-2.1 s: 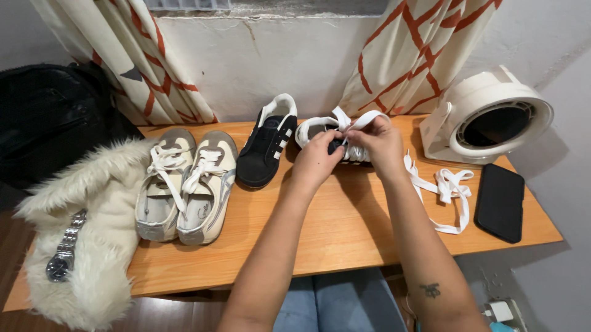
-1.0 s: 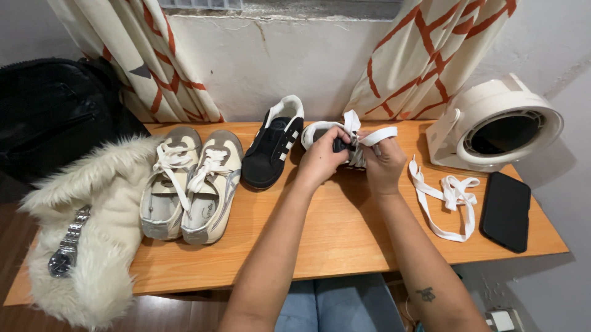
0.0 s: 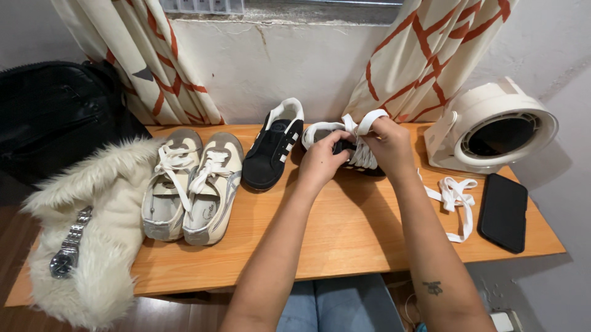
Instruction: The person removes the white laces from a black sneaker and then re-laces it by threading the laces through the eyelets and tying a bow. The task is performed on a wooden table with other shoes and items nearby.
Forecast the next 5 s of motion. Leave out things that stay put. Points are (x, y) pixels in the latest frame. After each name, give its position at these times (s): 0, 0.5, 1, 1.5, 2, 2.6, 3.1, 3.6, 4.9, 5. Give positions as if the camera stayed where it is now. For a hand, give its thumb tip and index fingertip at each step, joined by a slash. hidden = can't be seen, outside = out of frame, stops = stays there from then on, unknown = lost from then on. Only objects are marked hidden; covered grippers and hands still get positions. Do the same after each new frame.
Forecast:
black sneaker with white stripes: (347, 149) (348, 149) (349, 149) (349, 150) (350, 152) (350, 150) (356, 175) (365, 153) (362, 149) (362, 150)
white shoelace: (360, 136) (361, 135) (362, 139) (362, 140) (360, 142) (359, 140) (365, 164) (374, 150) (367, 147) (368, 148)
left hand: (352, 152)/(349, 138) (353, 150)/(349, 137) (353, 152)/(350, 139) (352, 149)/(346, 138) (348, 149)/(346, 139) (351, 153)/(343, 143) (350, 154)/(349, 149) (353, 136)/(353, 132) (343, 141)/(342, 143) (346, 144)/(344, 142)
right hand: (360, 134)/(363, 127) (359, 137)/(361, 131) (361, 139)/(363, 133) (357, 140)/(361, 137) (359, 143)/(363, 140) (371, 146)/(369, 143) (384, 140)/(370, 146) (381, 139)/(366, 138) (384, 140)/(369, 130) (384, 140)/(371, 128)

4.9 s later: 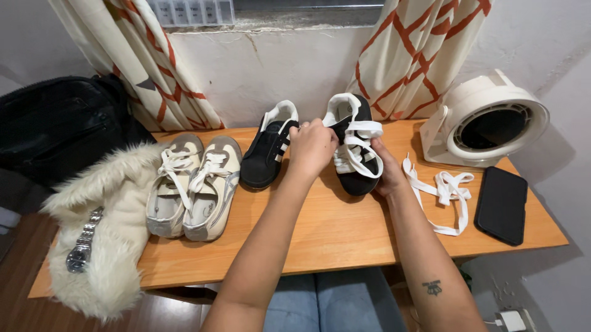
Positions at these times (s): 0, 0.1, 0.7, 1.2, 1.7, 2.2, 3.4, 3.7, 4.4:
black sneaker with white stripes: (354, 148) (354, 148) (353, 147) (350, 164) (340, 147) (341, 132) (343, 131) (342, 128) (338, 118)
white shoelace: (358, 146) (358, 147) (358, 146) (356, 159) (346, 134) (341, 124) (346, 123) (342, 128) (337, 123)
left hand: (335, 141)/(334, 143) (337, 143)/(335, 141) (343, 143)/(339, 138) (339, 156)/(332, 153) (336, 135)/(329, 137) (335, 140)/(335, 145) (334, 140)/(331, 144) (324, 135)/(323, 141) (317, 128)/(318, 124)
right hand: (375, 138)/(362, 129) (375, 138)/(363, 127) (374, 139)/(362, 131) (372, 143)/(363, 144) (342, 153)/(348, 145) (349, 145)/(352, 141) (346, 147)/(353, 146) (347, 191)/(352, 184) (367, 201)/(372, 199)

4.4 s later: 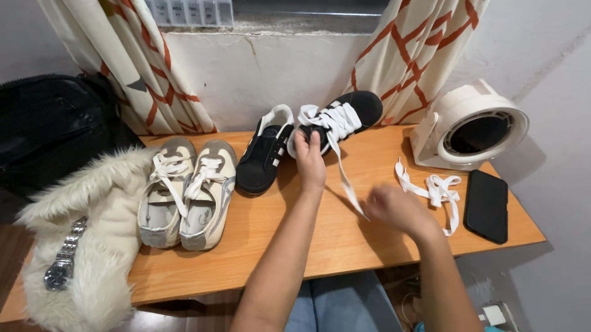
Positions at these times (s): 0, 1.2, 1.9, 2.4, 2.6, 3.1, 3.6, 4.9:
black sneaker with white stripes: (336, 122) (338, 123) (340, 125) (344, 133) (346, 141) (356, 175) (359, 175) (406, 158)
white shoelace: (336, 126) (338, 127) (342, 135) (345, 135) (347, 147) (357, 174) (362, 173) (411, 156)
left hand: (316, 132)/(316, 127) (317, 130)/(323, 131) (320, 134)/(324, 129) (327, 133)/(334, 133) (332, 133)/(333, 141) (348, 158)/(341, 148) (345, 159)/(356, 156) (414, 143)/(414, 132)
right hand: (367, 203)/(371, 201) (342, 155)/(346, 155) (351, 173)/(348, 180) (339, 154)/(346, 155) (347, 175)/(354, 181) (367, 159)/(364, 154) (373, 160)/(377, 157) (434, 147)/(415, 135)

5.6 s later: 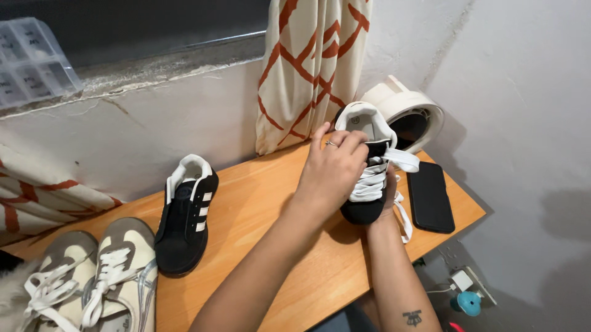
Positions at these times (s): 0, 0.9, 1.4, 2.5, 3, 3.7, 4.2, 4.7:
black sneaker with white stripes: (367, 166) (351, 173) (340, 183) (336, 186) (264, 207) (290, 239) (292, 236) (285, 243)
white shoelace: (372, 175) (361, 179) (343, 187) (338, 185) (268, 196) (292, 238) (296, 238) (287, 241)
left hand: (362, 162)/(364, 154) (359, 178)/(358, 165) (336, 173)/(339, 164) (328, 160)/(323, 154) (265, 158)/(264, 154) (294, 201)/(290, 200) (283, 228)/(265, 231) (272, 216)/(261, 220)
right hand: (393, 166)/(368, 147) (372, 166)/(354, 155) (357, 165)/(346, 161) (349, 168)/(330, 164) (333, 162)/(327, 148) (302, 221)/(301, 213) (306, 218)/(306, 212) (301, 221)/(295, 215)

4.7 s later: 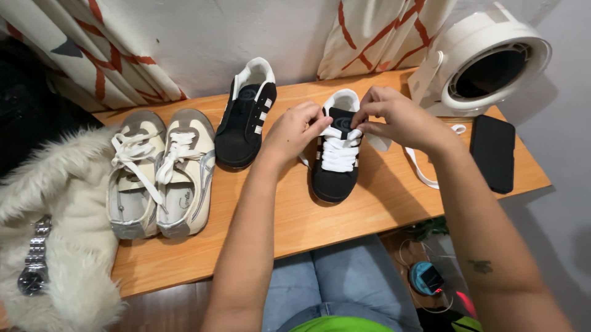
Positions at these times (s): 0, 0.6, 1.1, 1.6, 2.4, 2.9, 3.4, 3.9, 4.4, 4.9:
black sneaker with white stripes: (337, 150) (339, 146) (341, 154) (327, 145) (324, 146) stops
white shoelace: (340, 148) (343, 144) (345, 155) (333, 143) (327, 143) (326, 142) (326, 145) (325, 142) (327, 145) (322, 149)
left hand: (331, 120)/(317, 125) (333, 125)/(332, 120) (351, 139)/(352, 134) (333, 136)/(337, 130) (317, 126)/(309, 118) (305, 127)/(304, 118) (310, 146)/(299, 136) (292, 124)/(295, 118) (324, 147)/(308, 134) (322, 138)/(307, 145)
right hand: (359, 131)/(354, 125) (373, 137)/(375, 130) (371, 138)/(372, 132) (377, 125)/(371, 117) (343, 127)/(341, 120) (345, 135)/(346, 130) (343, 131)/(345, 122) (340, 131)/(341, 127) (338, 127)/(341, 128) (335, 137)/(337, 130)

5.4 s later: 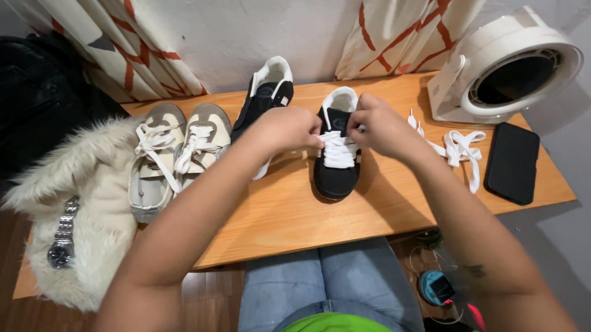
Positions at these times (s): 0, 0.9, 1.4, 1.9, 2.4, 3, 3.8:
black sneaker with white stripes: (337, 148) (344, 151) (388, 112) (389, 98) (392, 100) (393, 85) (364, 88)
white shoelace: (338, 148) (347, 148) (400, 106) (384, 101) (399, 101) (387, 106) (374, 115)
left hand: (320, 144)/(313, 138) (358, 134)/(349, 129) (376, 106)/(377, 91) (372, 114)/(380, 92) (378, 117)/(387, 94) (373, 114)/(375, 83) (353, 95)/(362, 91)
right hand: (353, 136)/(353, 131) (369, 114)/(369, 108) (412, 99)/(416, 93) (401, 96)/(397, 90) (435, 89)/(431, 85) (387, 95)/(394, 86) (377, 102)/(385, 92)

